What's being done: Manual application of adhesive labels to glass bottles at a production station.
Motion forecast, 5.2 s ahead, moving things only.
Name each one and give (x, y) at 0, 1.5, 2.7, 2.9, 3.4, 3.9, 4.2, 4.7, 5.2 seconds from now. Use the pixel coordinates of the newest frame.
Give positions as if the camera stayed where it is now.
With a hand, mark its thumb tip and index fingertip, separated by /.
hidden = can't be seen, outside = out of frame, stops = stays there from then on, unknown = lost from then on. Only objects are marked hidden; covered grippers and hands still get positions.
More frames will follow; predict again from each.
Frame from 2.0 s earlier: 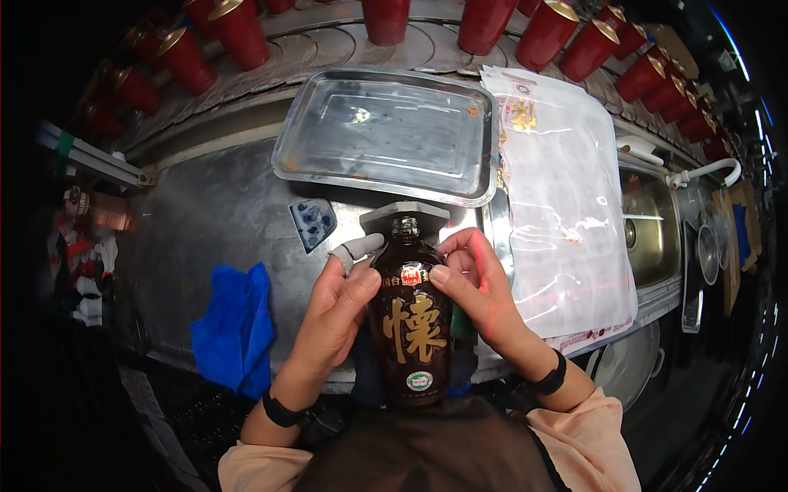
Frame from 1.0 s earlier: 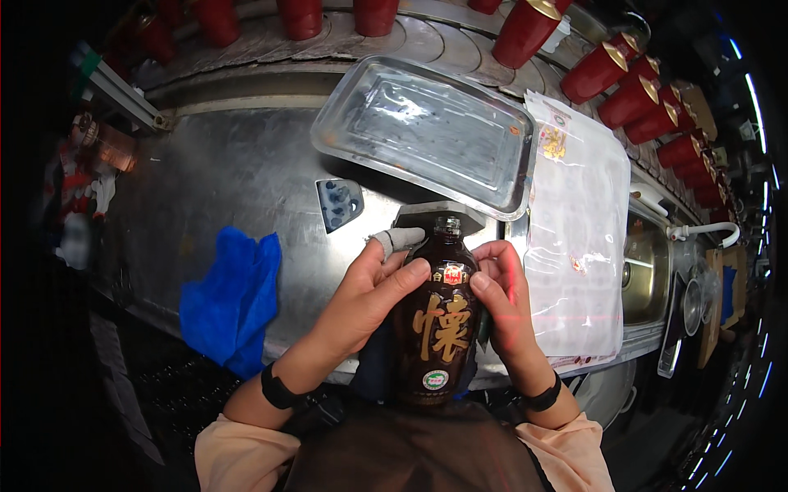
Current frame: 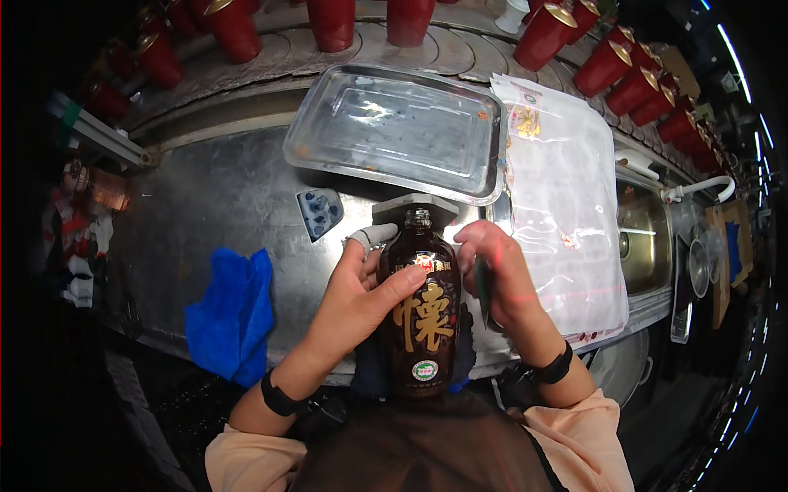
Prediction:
green plastic squeegee: (484, 290) (450, 213) (481, 258) (483, 255) (443, 261) (477, 296) (470, 299) (489, 305) (486, 315)
left hand: (420, 269)/(400, 229) (425, 271)/(402, 231) (397, 296)/(399, 266) (399, 302)/(396, 261) (373, 302)/(371, 271) (417, 308)/(405, 249) (422, 317)/(426, 269) (438, 307)/(439, 274) (426, 331)/(447, 297)
right hand: (477, 236)/(469, 236) (449, 208)/(450, 189) (483, 241)/(491, 228) (481, 237)/(492, 221) (448, 276)/(450, 253) (478, 281)/(489, 269) (484, 282)/(496, 274) (497, 286)/(506, 279) (495, 295)/(504, 287)

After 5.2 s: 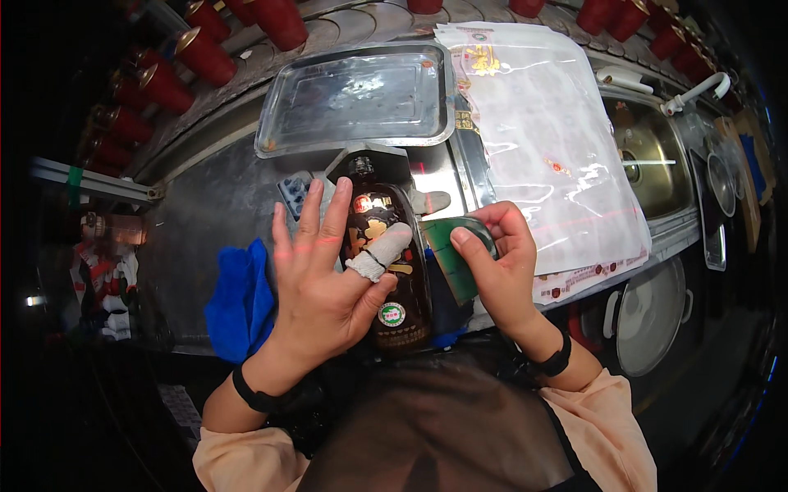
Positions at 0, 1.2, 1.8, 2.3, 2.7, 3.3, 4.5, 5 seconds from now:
green plastic squeegee: (456, 253) (460, 245) (416, 351) (458, 278) (417, 267) (371, 350) (439, 196) (420, 207)
left hand: (387, 278)/(398, 238) (395, 295)/(401, 259) (350, 360)/(355, 315) unknown
right hand: (458, 229)/(470, 220) (457, 226)/(473, 212) (441, 362)/(423, 358) (448, 284)/(459, 273) (416, 276)/(412, 265) (397, 384)/(383, 381) (428, 179)/(440, 167) (416, 179)/(431, 171)

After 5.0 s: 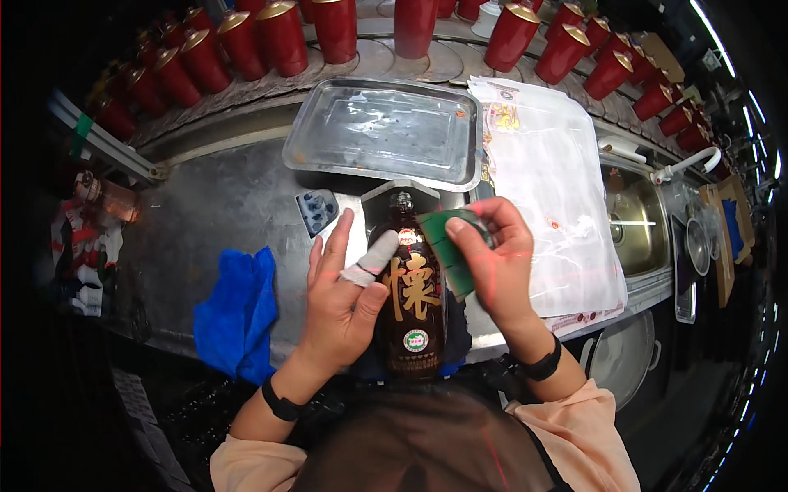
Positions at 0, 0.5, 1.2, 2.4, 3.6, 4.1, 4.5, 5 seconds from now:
dark brown glass bottle with gold character label: (410, 288) (410, 288) (410, 288) (410, 288) (300, 428) outside outside outside
green plastic squeegee: (452, 246) (467, 253) (467, 264) (452, 302) hidden hidden hidden hidden
left hand: (388, 281)/(387, 243) (373, 289)/(373, 260) (418, 298)/(419, 257) (409, 329)/(413, 293) (220, 473)/(209, 466) outside outside outside
right hand: (454, 221)/(466, 216) (465, 229)/(475, 229) (472, 243)/(484, 240) (461, 306)/(472, 302) (380, 407)/(309, 377) (330, 424)/(266, 396) (327, 401)/(281, 367) (322, 389)/(279, 360)

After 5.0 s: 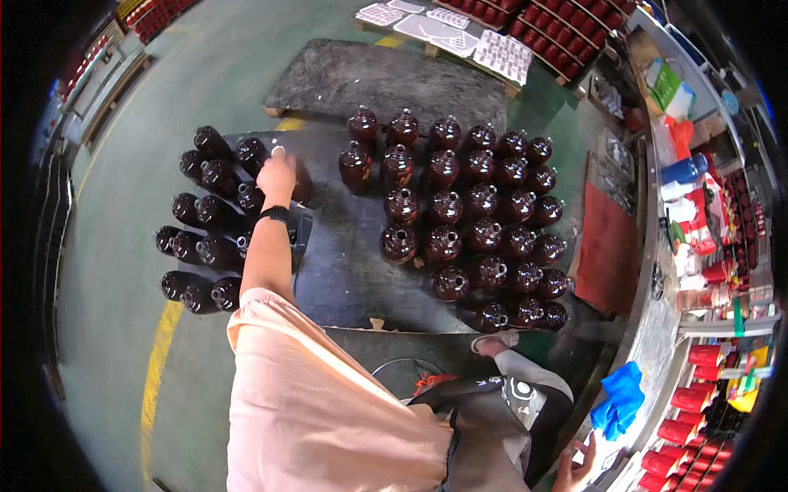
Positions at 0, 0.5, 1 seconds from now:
dark brown glass bottle: (293, 181) (390, 178) (611, 491)
left hand: (293, 156)/(280, 154) (334, 134)/(312, 134) outside/(655, 480)
right hand: (561, 452)/(590, 436) (564, 462)/(594, 443) outside

